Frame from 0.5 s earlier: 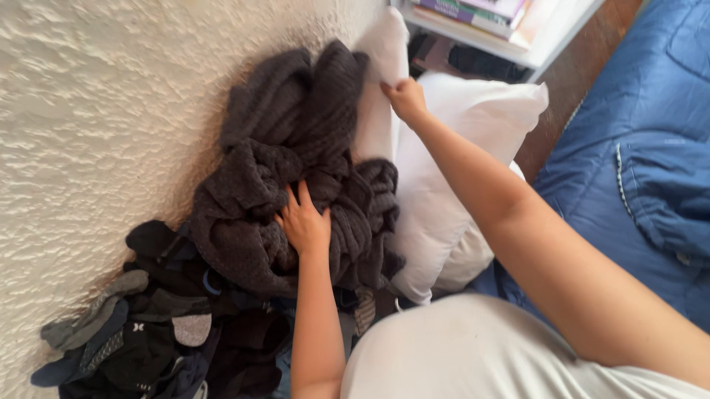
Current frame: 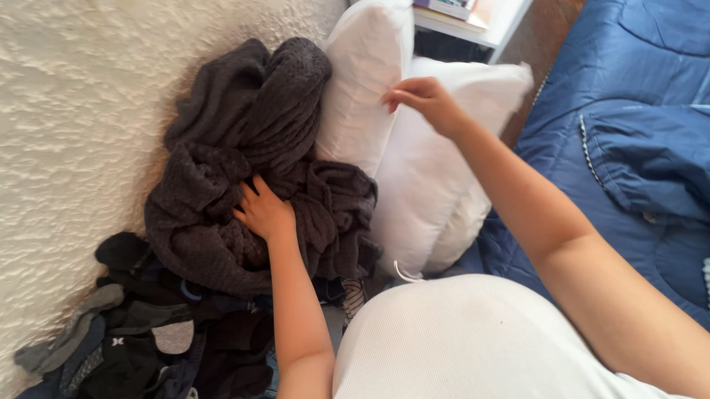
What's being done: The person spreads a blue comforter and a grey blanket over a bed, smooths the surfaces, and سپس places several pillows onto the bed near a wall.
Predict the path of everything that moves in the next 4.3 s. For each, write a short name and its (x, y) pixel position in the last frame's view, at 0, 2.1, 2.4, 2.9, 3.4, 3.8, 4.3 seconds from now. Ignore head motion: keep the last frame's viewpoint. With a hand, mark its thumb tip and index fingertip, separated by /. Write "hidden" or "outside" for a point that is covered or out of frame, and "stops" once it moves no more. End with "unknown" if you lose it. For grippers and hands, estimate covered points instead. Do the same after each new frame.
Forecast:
white pillow: (364, 83) (361, 70) (368, 82) (399, 83) outside outside hidden
wrinkled cream pillow: (460, 231) (460, 231) (460, 231) (460, 231) (460, 231) (474, 188) (473, 177)
left hand: (283, 200)/(255, 177) (327, 140)/(323, 142) (320, 163)/(313, 173) (349, 166)/(346, 151) (665, 14)/(664, 5) (456, 174)/(442, 157) (442, 175)/(443, 177)

